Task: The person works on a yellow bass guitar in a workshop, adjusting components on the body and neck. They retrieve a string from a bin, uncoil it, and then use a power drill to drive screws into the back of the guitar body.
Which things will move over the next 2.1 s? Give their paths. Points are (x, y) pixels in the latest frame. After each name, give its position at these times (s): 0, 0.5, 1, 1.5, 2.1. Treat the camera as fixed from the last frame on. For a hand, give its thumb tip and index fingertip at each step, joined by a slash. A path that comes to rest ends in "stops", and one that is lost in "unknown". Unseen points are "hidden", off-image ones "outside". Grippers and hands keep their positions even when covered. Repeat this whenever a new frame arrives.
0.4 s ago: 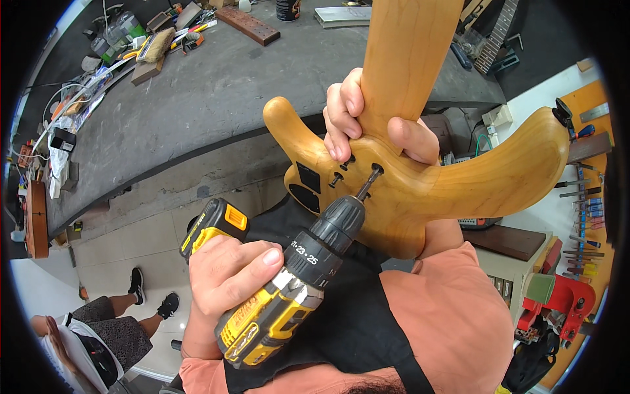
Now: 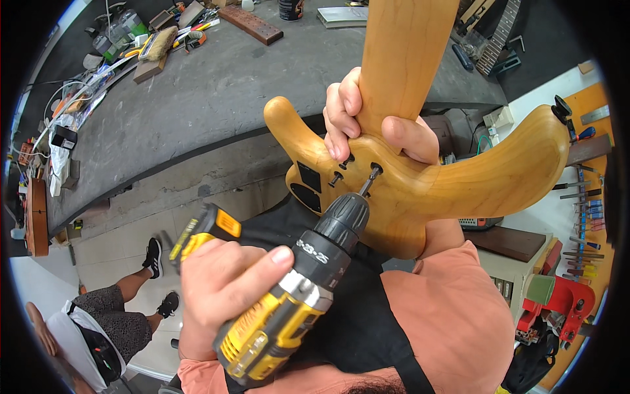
yellow and black cordless drill: (285, 294) (281, 295) (278, 302) (209, 299) (131, 111)
yellow wooden bass guitar: (404, 182) (407, 185) (408, 187) (386, 183) (352, 204)
left hand: (290, 285)/(293, 251) (288, 293)/(279, 257) (287, 301)/(275, 267) (223, 281)/(171, 248) (130, 123)/(119, 97)
right hand: (402, 128)/(355, 108) (422, 112)/(354, 106) (485, 110)/(355, 108) (465, 105)/(346, 103) (436, 121)/(316, 116)

